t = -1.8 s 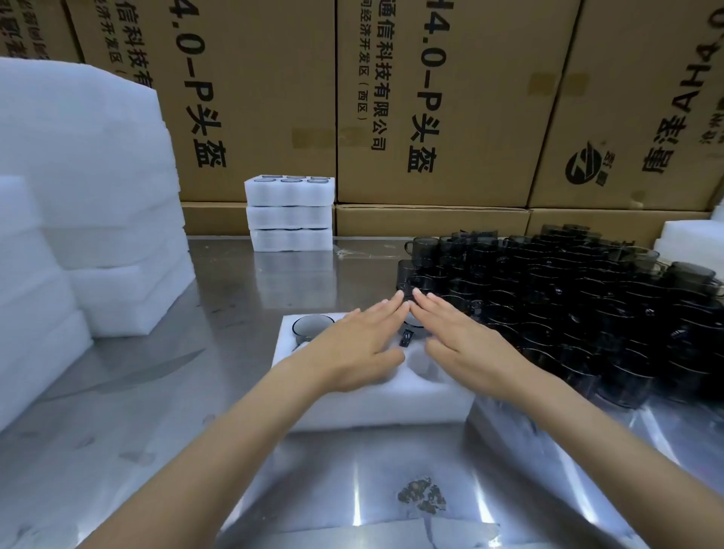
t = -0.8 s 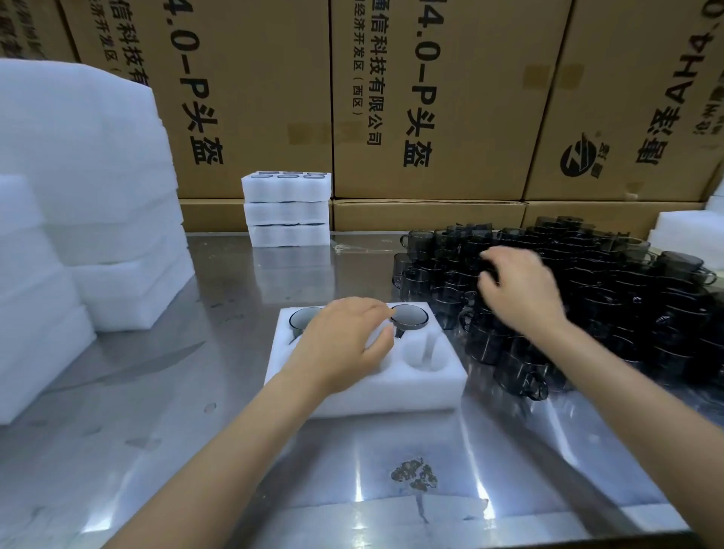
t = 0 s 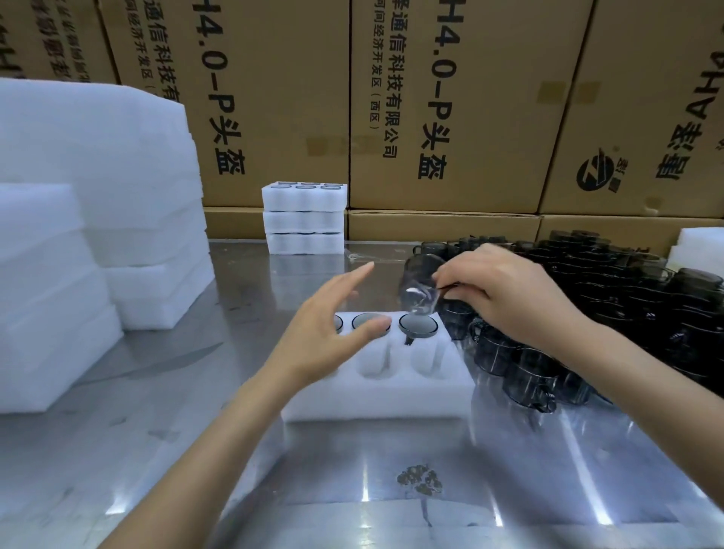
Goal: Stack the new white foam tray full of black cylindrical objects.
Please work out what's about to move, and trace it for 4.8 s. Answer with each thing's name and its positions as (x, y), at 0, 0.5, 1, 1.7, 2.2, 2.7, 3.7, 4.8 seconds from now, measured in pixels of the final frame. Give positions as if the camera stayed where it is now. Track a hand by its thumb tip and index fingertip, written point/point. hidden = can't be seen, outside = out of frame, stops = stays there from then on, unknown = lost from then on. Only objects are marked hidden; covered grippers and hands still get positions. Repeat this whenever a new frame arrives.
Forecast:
smoky black glass cup: (422, 284) (297, 354) (314, 353) (317, 357) (314, 361) stops
smoky black glass cup: hidden hidden hidden hidden hidden hidden (446, 295) (377, 340)
left hand: (390, 318)/(379, 263) (323, 381)/(297, 339) (342, 368)/(305, 338) (346, 375)/(323, 325) (332, 385)/(318, 321) (315, 387)/(318, 334) (322, 394)/(327, 377) (402, 354)/(371, 313)
right hand: (449, 289)/(438, 285) (330, 334)/(313, 340) (340, 325)/(320, 329) (339, 337)/(322, 334) (319, 363)/(315, 314) (321, 374)/(316, 336) (450, 285)/(445, 279) (385, 341)/(377, 297)

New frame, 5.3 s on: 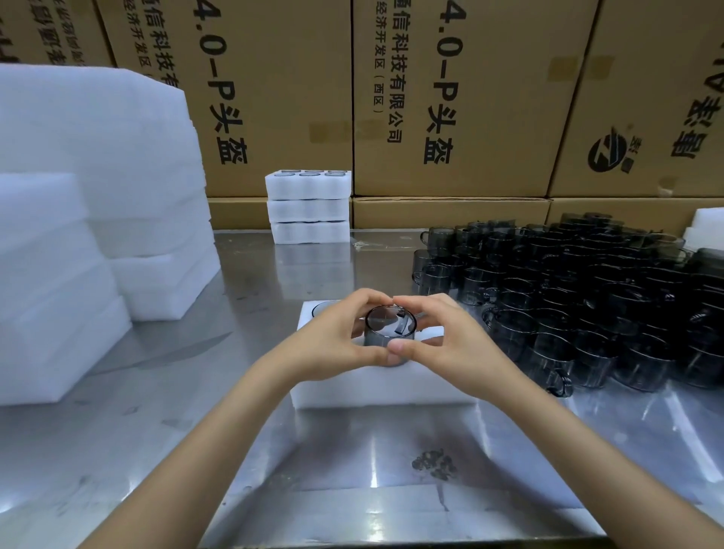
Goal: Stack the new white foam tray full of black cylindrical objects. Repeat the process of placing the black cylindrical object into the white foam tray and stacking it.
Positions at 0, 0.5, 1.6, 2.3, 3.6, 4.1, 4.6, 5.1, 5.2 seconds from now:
white foam tray: (382, 368) (382, 368) (382, 368) (382, 368) (382, 368) (382, 368) (377, 324) (339, 209) (336, 207)
smoky black glass cup: (429, 311) (429, 311) (429, 311) (429, 311) (429, 311) (429, 311) (425, 295) (388, 206) (384, 200)
smoky black glass cup: (330, 349) (330, 349) (330, 349) (330, 349) (330, 349) (330, 349) (321, 319) (299, 194) (298, 191)
smoky black glass cup: (389, 333) (387, 339) (397, 347) (397, 347) hidden hidden (371, 311) (330, 179) (328, 180)
smoky black glass cup: hidden hidden (561, 369) (446, 333) (452, 345) (445, 346) (435, 327) (386, 202) (383, 197)
left hand: (399, 358)/(393, 305) (402, 361)/(398, 307) (391, 368)/(389, 357) (447, 351)/(444, 288) (463, 392)/(452, 311) (442, 388)/(426, 304) (350, 361)/(318, 286) (300, 212)/(284, 196) (274, 225)/(274, 225)
right hand: (385, 343)/(388, 298) (386, 347)/(386, 297) (510, 357)/(531, 340) (468, 338)/(465, 331) (457, 370)/(444, 315) (466, 362)/(471, 314) (442, 340)/(437, 335) (397, 215)/(393, 223) (391, 205)/(388, 213)

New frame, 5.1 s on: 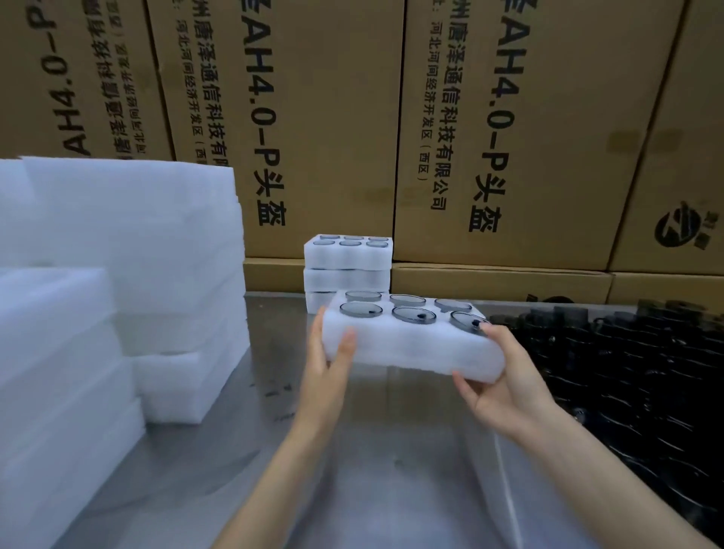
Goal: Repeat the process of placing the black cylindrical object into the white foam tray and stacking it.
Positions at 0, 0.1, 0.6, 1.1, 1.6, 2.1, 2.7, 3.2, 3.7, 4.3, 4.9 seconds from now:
white foam tray: (412, 335) (400, 319) (362, 207) (344, 226) (349, 229) stops
white foam tray: (43, 312) (43, 312) (43, 312) (43, 312) (43, 312) (43, 312) (43, 312) outside (69, 414) (430, 526) (465, 511)
smoky black glass cup: (452, 306) (441, 289) (401, 191) hidden hidden hidden hidden hidden hidden hidden hidden
smoky black glass cup: (361, 310) (355, 296) (332, 192) (321, 214) (324, 217) (321, 221) (321, 221) hidden hidden hidden hidden
smoky black glass cup: (414, 316) (399, 296) (358, 194) (342, 213) (346, 216) (349, 221) (349, 221) hidden hidden hidden hidden
smoky black glass cup: (469, 324) (454, 303) (396, 199) (370, 214) (374, 219) (377, 222) (377, 222) hidden hidden hidden hidden
smoky black glass cup: hidden hidden hidden hidden hidden hidden hidden hidden hidden (649, 512) (630, 501)
left hand: (356, 323)/(336, 295) (320, 325)/(317, 315) (328, 340)/(348, 338) (332, 333)/(351, 340) (338, 344)/(351, 337) (357, 346)/(362, 341) (386, 464)/(403, 457) (96, 317)/(72, 273) (243, 402)/(246, 317) outside (350, 465)/(379, 459)
right hand: (470, 324)/(461, 329) (457, 305)/(451, 311) (399, 199)/(401, 209) (376, 208)/(385, 222) (371, 233)/(396, 232) (385, 336)/(409, 329) (423, 468)/(410, 464) (423, 482)/(409, 489) (421, 481)/(405, 486) (525, 463)/(504, 458) (613, 481)/(621, 471)

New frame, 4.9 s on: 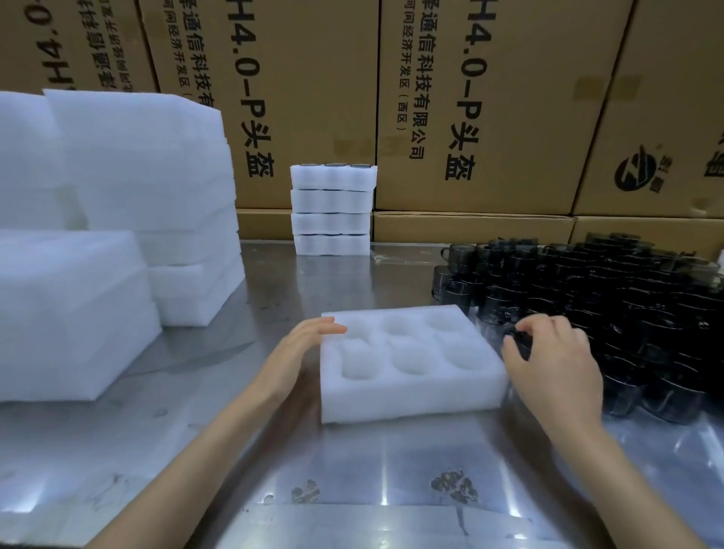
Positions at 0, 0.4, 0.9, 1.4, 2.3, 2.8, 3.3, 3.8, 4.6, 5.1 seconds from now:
smoky black glass cup: (525, 346) (528, 339) (411, 304) (344, 304) (355, 315) (356, 325) (365, 326) stops
smoky black glass cup: hidden hidden hidden hidden hidden hidden hidden (530, 342) (497, 309) (412, 314)
left hand: (324, 338)/(347, 333) (335, 310)/(347, 301) (412, 311)/(416, 256) (369, 298)/(339, 284) (349, 298)/(349, 276) (352, 339)/(366, 313) (348, 335)/(338, 300) (351, 361)/(364, 313) (337, 353)/(383, 337) (348, 358)/(383, 338)
right hand: (515, 335)/(523, 330) (529, 338)/(525, 336) (433, 313)/(423, 311) (354, 315)/(354, 277) (380, 306)/(369, 270) (357, 333)/(353, 315) (451, 291)/(445, 275) (517, 326)/(547, 332) (490, 290)/(490, 303) (434, 308)/(420, 312)

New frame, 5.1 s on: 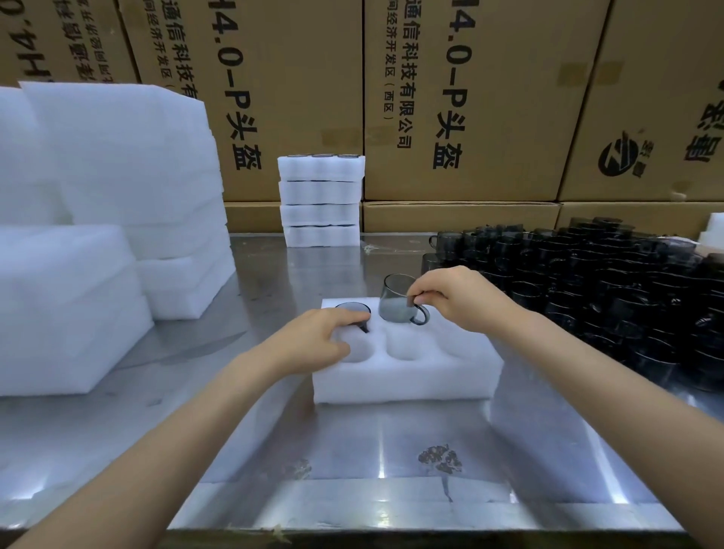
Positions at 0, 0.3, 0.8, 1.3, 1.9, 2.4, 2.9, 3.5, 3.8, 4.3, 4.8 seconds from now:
smoky black glass cup: hidden hidden hidden hidden hidden (514, 317) (495, 294) (445, 298) (443, 300) (443, 300) (444, 313)
left hand: (338, 344)/(371, 323) (347, 328)/(372, 297) (381, 313)/(400, 274) (391, 339)/(398, 299) (393, 321)/(394, 303) (390, 324)/(395, 303) (392, 324)/(393, 314) (394, 327)/(393, 305) (394, 328)/(393, 305) (425, 308)/(427, 271) (439, 333)/(443, 297)
right hand: (421, 292)/(407, 297) (413, 296)/(403, 304) (407, 292)/(397, 295) (405, 321)/(390, 297) (505, 290)/(509, 275) (488, 292)/(526, 321) (490, 271)/(495, 287) (441, 283)/(441, 292) (432, 291)/(437, 301) (443, 279)/(433, 255) (436, 324)/(430, 294)

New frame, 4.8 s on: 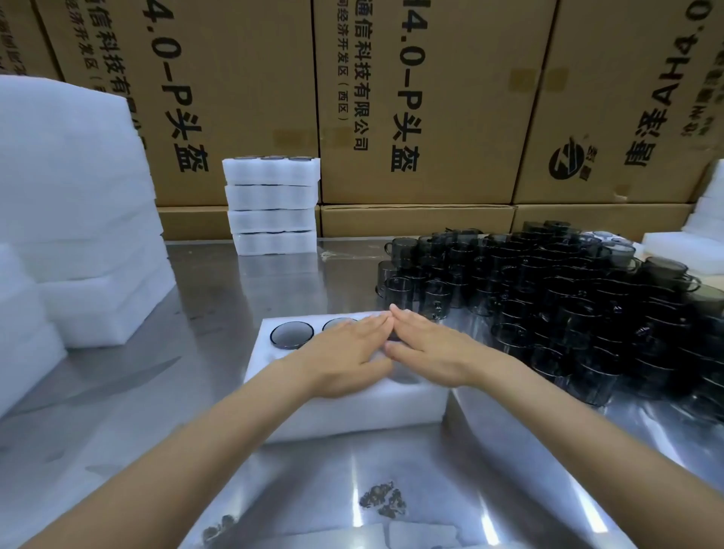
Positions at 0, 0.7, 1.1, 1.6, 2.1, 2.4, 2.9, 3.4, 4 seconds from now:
smoky black glass cup: hidden (552, 296) (564, 308) (429, 306) (283, 354) (274, 365) (275, 372) (278, 377) (284, 377)
left hand: (387, 354)/(392, 312) (348, 343)/(362, 334) (343, 351)/(356, 341) (270, 286)/(298, 285) (258, 339)/(278, 322) (255, 342)/(278, 346) (253, 360)/(267, 368) (248, 405)/(275, 347) (274, 395)/(275, 342)
right hand: (385, 343)/(380, 309) (526, 295)/(544, 276) (552, 310)/(575, 301) (430, 294)/(430, 291) (252, 341)/(273, 342) (232, 345)/(258, 347) (249, 357)/(264, 361) (307, 370)/(285, 333) (294, 378)/(276, 339)

